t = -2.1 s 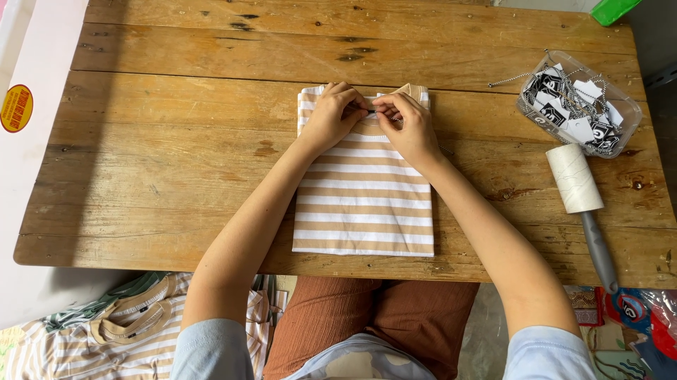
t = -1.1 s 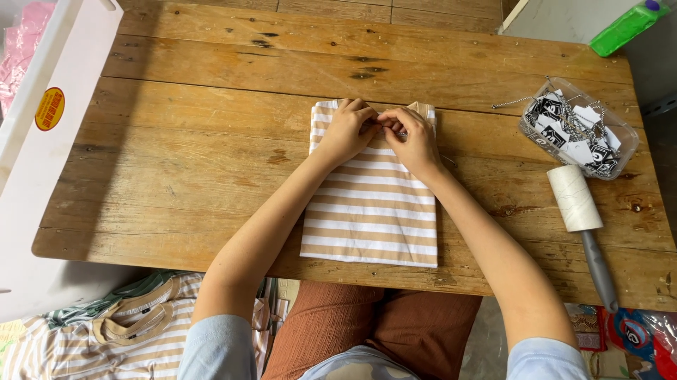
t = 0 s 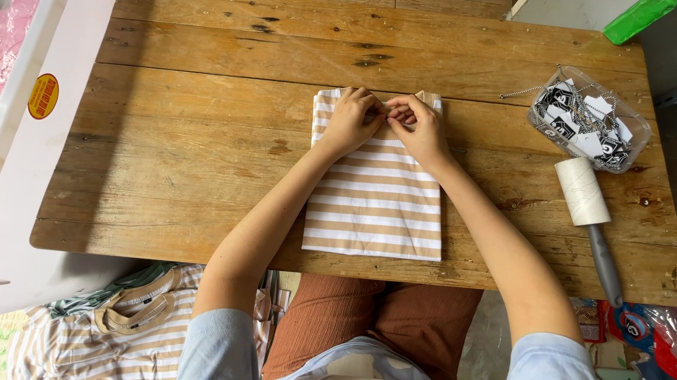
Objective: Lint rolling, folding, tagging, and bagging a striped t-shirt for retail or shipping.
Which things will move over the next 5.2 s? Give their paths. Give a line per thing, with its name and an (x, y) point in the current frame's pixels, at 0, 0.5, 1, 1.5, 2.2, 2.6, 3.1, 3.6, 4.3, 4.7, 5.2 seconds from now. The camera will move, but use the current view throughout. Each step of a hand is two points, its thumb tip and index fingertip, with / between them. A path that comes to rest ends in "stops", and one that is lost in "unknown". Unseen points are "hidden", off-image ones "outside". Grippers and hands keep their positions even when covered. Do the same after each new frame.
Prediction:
silver ball chain: hidden hidden hidden (382, 104) (387, 113) (389, 114) (388, 116) (388, 115) (385, 116) (385, 112) (400, 121)
left hand: (383, 121)/(378, 115) (379, 123)/(382, 117) (379, 122)/(381, 117) (379, 121)/(382, 116) (373, 122)/(379, 109) (380, 121)/(382, 114) (381, 123)/(381, 116) (375, 122)/(377, 116) (376, 121)/(374, 116) (373, 104)/(374, 100) (374, 101)/(374, 97)
right hand: (389, 120)/(388, 104) (391, 119)/(390, 102) (395, 121)/(393, 103) (394, 119)/(388, 103) (390, 119)/(393, 99) (390, 120)/(393, 96) (392, 120)/(396, 95) (391, 119)/(394, 98) (390, 118)/(392, 100) (394, 120)/(395, 102) (432, 120)/(421, 126)

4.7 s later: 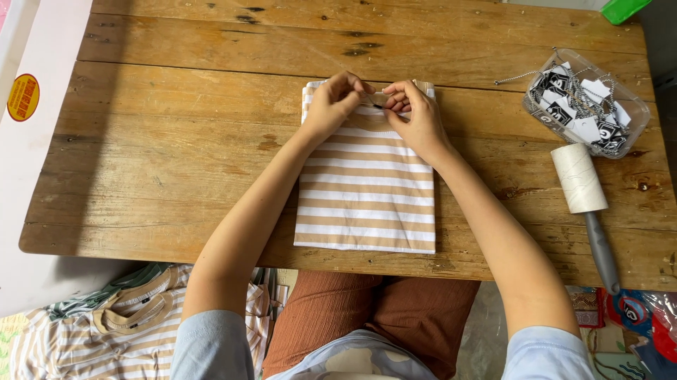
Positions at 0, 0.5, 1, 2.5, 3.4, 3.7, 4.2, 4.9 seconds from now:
silver ball chain: (376, 104) (391, 113) (393, 115) (382, 113) (380, 114) (379, 111) (384, 109) (383, 108)
left hand: (362, 97)/(363, 92) (363, 93)/(363, 89) (368, 101)/(370, 97) (377, 121)/(376, 115) (375, 113)/(372, 107) (377, 114)/(374, 109) (380, 106)/(377, 104) (380, 110)/(380, 102)
right hand: (385, 113)/(385, 93) (424, 111)/(412, 117) (406, 135)/(407, 128) (387, 109)/(385, 107) (383, 117)/(382, 112) (386, 110)/(381, 107) (391, 107)/(391, 106) (384, 109)/(386, 105)

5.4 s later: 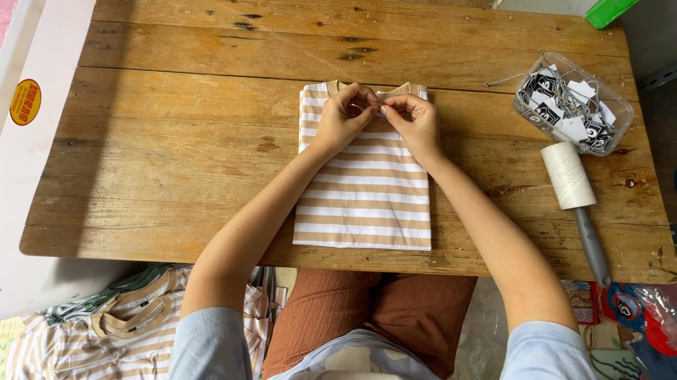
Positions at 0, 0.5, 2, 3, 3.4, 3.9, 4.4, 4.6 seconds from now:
silver ball chain: (379, 107) (380, 108) (378, 107) (377, 108) (379, 108) (377, 106) (389, 112) (396, 125)
left hand: (376, 109)/(375, 103) (380, 111)/(380, 106) (377, 113)/(376, 110) (375, 110)/(377, 103) (373, 112)/(377, 110) (360, 107)/(367, 98) (362, 119)/(368, 113) (367, 124)/(371, 115)
right hand: (380, 108)/(382, 102) (381, 107)/(384, 101) (381, 106)/(381, 102) (379, 112)/(379, 108) (378, 111)/(381, 108) (382, 107)/(381, 103) (417, 120)/(404, 102) (466, 107)/(445, 105)

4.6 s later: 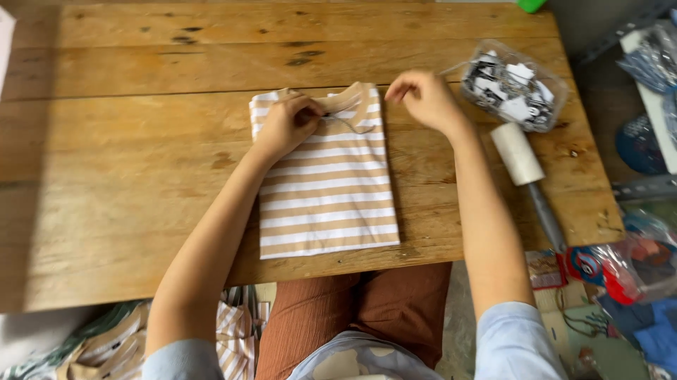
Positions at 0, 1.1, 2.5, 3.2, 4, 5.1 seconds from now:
silver ball chain: (345, 123) (314, 104) (319, 113) (324, 109) (326, 114) (329, 108)
black logo hang tag: hidden (325, 115) (323, 121) (322, 121) (321, 130) (322, 127)
left hand: (316, 125)/(319, 117) (314, 110)/(315, 106) (316, 121)/(319, 115) (313, 121)/(318, 107) (327, 129)/(332, 102) (320, 114)/(321, 110)
right hand: (408, 98)/(389, 98) (323, 116)/(333, 95) (322, 116)/(323, 109) (328, 108)/(330, 105) (327, 110)/(329, 106) (331, 112)/(329, 89)

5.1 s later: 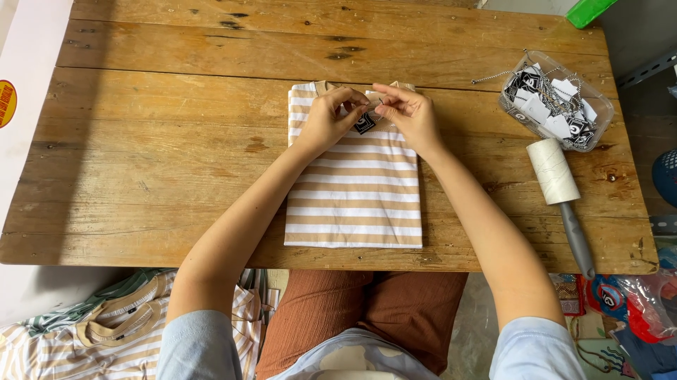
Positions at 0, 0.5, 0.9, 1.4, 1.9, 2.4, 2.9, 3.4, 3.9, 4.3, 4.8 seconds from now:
right hand: (374, 109)/(376, 85) (368, 108)/(373, 102) (369, 107)/(368, 103) (372, 106)/(373, 99) (371, 118)/(371, 112) (371, 108)/(369, 108) (382, 99)/(384, 100) (371, 105)/(374, 103) (369, 109)/(370, 99) (373, 104)/(378, 98) (371, 109)/(377, 99)

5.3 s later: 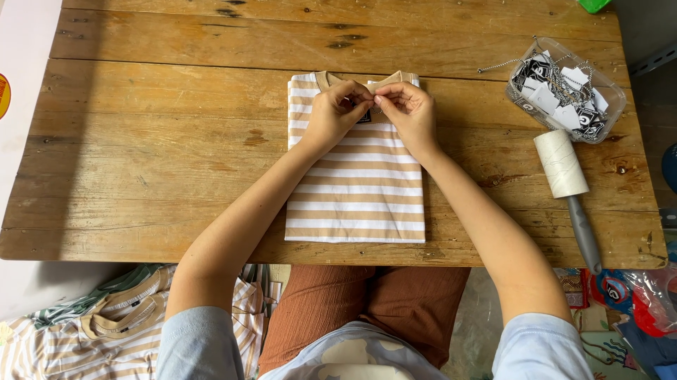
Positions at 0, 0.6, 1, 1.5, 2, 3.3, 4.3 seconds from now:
black logo hang tag: (362, 113) (361, 113) (363, 114) (365, 115) (362, 113) (361, 115) (377, 107)
left hand: (370, 105)/(369, 101) (368, 102)/(367, 99) (370, 102)/(368, 100) (371, 104)/(371, 104) (369, 101)/(366, 100) (368, 100)/(365, 104) (373, 123)/(387, 98)
right hand: (375, 98)/(377, 91) (372, 103)/(372, 94) (375, 104)/(374, 99) (375, 106)/(374, 103) (375, 101)/(373, 100) (372, 103)/(372, 102) (396, 101)/(398, 79)

